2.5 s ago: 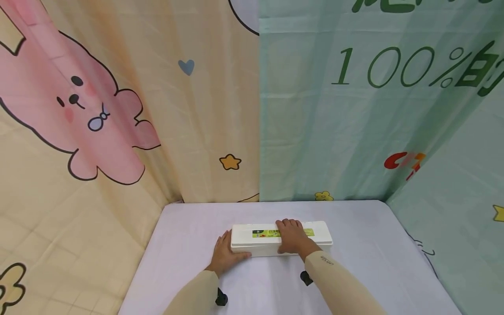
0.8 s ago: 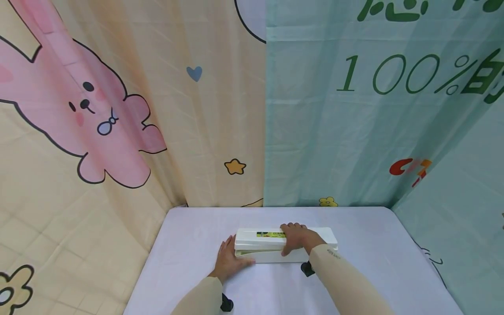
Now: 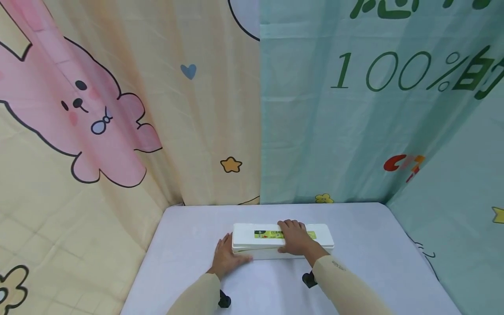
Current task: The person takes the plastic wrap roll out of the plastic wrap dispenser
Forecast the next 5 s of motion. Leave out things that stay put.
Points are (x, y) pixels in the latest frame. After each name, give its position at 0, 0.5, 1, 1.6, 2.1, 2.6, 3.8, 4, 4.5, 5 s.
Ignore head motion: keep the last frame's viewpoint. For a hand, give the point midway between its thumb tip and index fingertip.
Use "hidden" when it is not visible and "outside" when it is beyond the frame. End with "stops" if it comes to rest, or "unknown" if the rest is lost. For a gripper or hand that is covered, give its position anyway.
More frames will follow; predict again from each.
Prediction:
white dispenser lid with yellow-green label: (283, 234) (283, 235) (283, 236) (284, 237) (289, 237) (299, 237) (347, 248) (356, 250) (386, 262) (403, 274)
right hand: (276, 239) (277, 237) (277, 239) (278, 238) (284, 238) (293, 236) (340, 245) (350, 247) (376, 262) (393, 275)

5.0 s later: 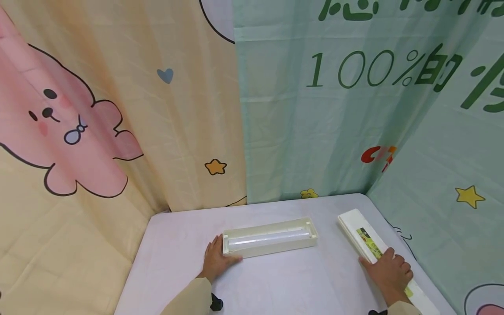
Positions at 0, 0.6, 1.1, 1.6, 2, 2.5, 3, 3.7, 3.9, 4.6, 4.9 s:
right hand: (375, 260) (374, 254) (363, 244) (333, 233) (313, 232) (301, 232) (294, 233) (284, 237) (281, 239) (274, 245) (273, 245)

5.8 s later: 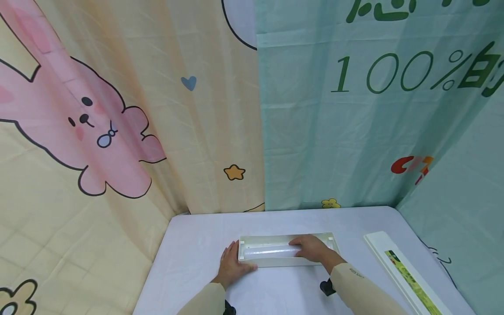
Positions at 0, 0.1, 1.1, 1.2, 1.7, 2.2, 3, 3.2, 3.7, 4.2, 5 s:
clear plastic wrap roll: (287, 250) (287, 249) (288, 246) (288, 246) (288, 245) (290, 245) (304, 243) (310, 243) (324, 237) (341, 239) (363, 248)
right hand: (291, 253) (291, 252) (290, 247) (289, 247) (290, 246) (293, 246) (305, 246) (311, 246) (327, 240) (343, 241) (366, 252)

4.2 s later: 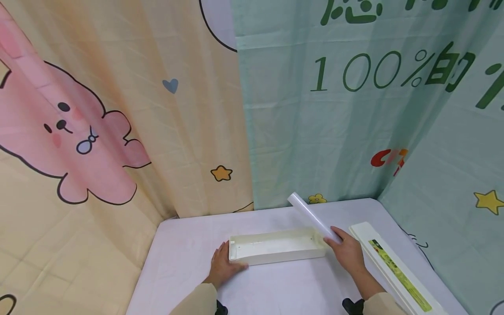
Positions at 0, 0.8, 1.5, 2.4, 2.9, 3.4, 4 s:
clear plastic wrap roll: (327, 232) (348, 239) (352, 246) (350, 252) stops
right hand: (329, 234) (351, 243) (354, 249) (354, 255) (352, 257) (349, 254) (346, 246)

